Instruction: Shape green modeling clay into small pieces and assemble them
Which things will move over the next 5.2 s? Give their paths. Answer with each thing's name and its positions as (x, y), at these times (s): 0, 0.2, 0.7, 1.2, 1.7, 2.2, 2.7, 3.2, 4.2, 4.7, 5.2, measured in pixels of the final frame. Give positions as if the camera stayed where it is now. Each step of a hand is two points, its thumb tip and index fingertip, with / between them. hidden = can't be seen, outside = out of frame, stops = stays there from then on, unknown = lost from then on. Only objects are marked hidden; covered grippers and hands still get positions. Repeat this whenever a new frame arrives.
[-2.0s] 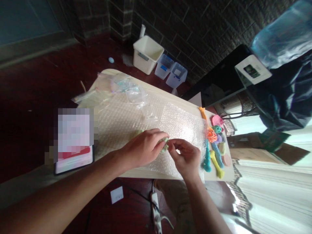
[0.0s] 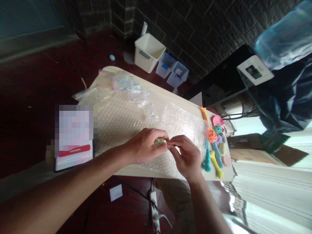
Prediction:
light green soft bundle: (159, 141) (158, 141) (157, 141) (155, 142) stops
small textured green piece: (169, 145) (169, 145) (169, 145) (169, 145) (169, 145) (169, 145) (171, 140) (163, 127) (165, 129) stops
left hand: (166, 145)/(166, 148) (165, 145)/(164, 148) (160, 142)/(160, 146) (160, 144)/(158, 146) (170, 146)/(166, 141) (168, 143)/(169, 143) (169, 142)/(171, 140) (162, 129)/(162, 125) (164, 130)/(164, 126) stops
right hand: (168, 146)/(166, 144) (170, 145)/(167, 145) (190, 132)/(189, 129) (181, 135)/(181, 139) (184, 140)/(184, 136) (184, 138)/(181, 139) (186, 133)/(182, 133) (188, 135)/(187, 131) (189, 134)/(186, 131) (191, 133)/(184, 140) (180, 137)/(179, 134)

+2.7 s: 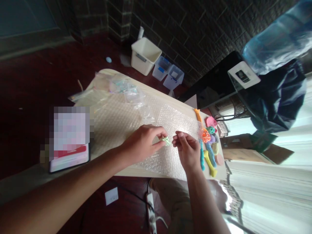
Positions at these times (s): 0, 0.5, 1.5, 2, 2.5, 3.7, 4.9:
small textured green piece: (166, 140) (158, 128) (160, 129) stops
left hand: (164, 142)/(166, 140) (157, 129)/(157, 125) (159, 131)/(159, 127) stops
right hand: (180, 133)/(176, 133) (181, 134)/(181, 131) (183, 134)/(180, 131) (185, 133)/(178, 140) (174, 137)/(173, 135) (171, 135)/(171, 137) (170, 135)/(169, 133)

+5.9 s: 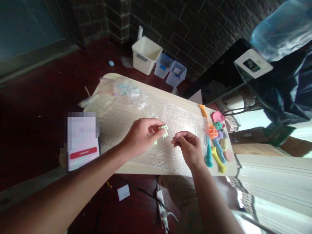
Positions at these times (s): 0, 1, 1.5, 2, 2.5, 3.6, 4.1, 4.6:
right hand: (176, 134)/(176, 136) (184, 132)/(182, 132) (184, 133)/(183, 131) (182, 135)/(183, 132) (183, 135)/(184, 138) (179, 136)/(180, 136) (180, 134)/(179, 132) (177, 136)/(177, 135)

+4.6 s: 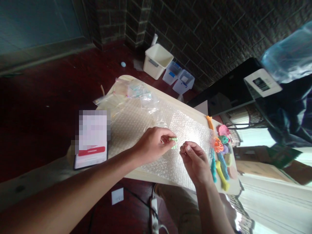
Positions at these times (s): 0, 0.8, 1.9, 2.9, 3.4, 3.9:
light green soft bundle: hidden hidden hidden hidden (160, 147) (171, 147)
small textured green piece: (174, 142) (176, 146) (176, 146) (178, 142) (178, 152) (181, 155)
left hand: (176, 143)/(178, 140) (177, 149)/(178, 146) (177, 148)/(178, 147) (179, 145)/(177, 140) (166, 146)/(166, 142) (174, 148)/(174, 146)
right hand: (187, 146)/(186, 144) (181, 149)/(181, 148) (179, 149)/(178, 149) (178, 150)/(180, 142) (182, 155)/(182, 153) (190, 152)/(190, 150)

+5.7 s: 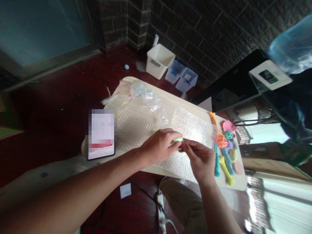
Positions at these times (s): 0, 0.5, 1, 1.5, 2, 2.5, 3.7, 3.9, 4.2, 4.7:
light green soft bundle: (177, 140) (176, 138) (173, 140) (175, 141) (178, 141) (179, 142) (167, 153) stops
small textured green piece: (183, 150) (183, 150) (183, 150) (183, 150) (183, 150) (183, 150) (183, 150) (182, 149) (181, 146) (178, 142)
left hand: (180, 142)/(184, 139) (180, 140)/(183, 143) (176, 141)/(179, 145) (180, 144)/(182, 142) (181, 145)/(185, 141) (182, 145)/(185, 142) (182, 150)/(180, 149) (183, 150)/(182, 147) (183, 149)/(183, 149) (174, 142)/(176, 143)
right hand: (183, 144)/(182, 140) (181, 148)/(181, 141) (180, 142)/(178, 142) (182, 143)/(183, 143) (185, 143)/(187, 141) (184, 143)/(185, 143) (205, 143)/(203, 142) (207, 147)/(205, 147) (204, 148)/(205, 149) (192, 137)/(191, 140)

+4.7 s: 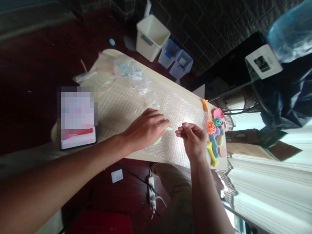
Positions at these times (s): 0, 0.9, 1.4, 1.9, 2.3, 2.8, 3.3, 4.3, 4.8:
right hand: (184, 124)/(183, 126) (183, 121)/(180, 123) (184, 126)/(183, 123) (184, 124)/(180, 123) (185, 126)/(185, 121) (193, 133)/(193, 131) (194, 135)/(192, 133) (190, 134)/(191, 134) (190, 127)/(186, 130)

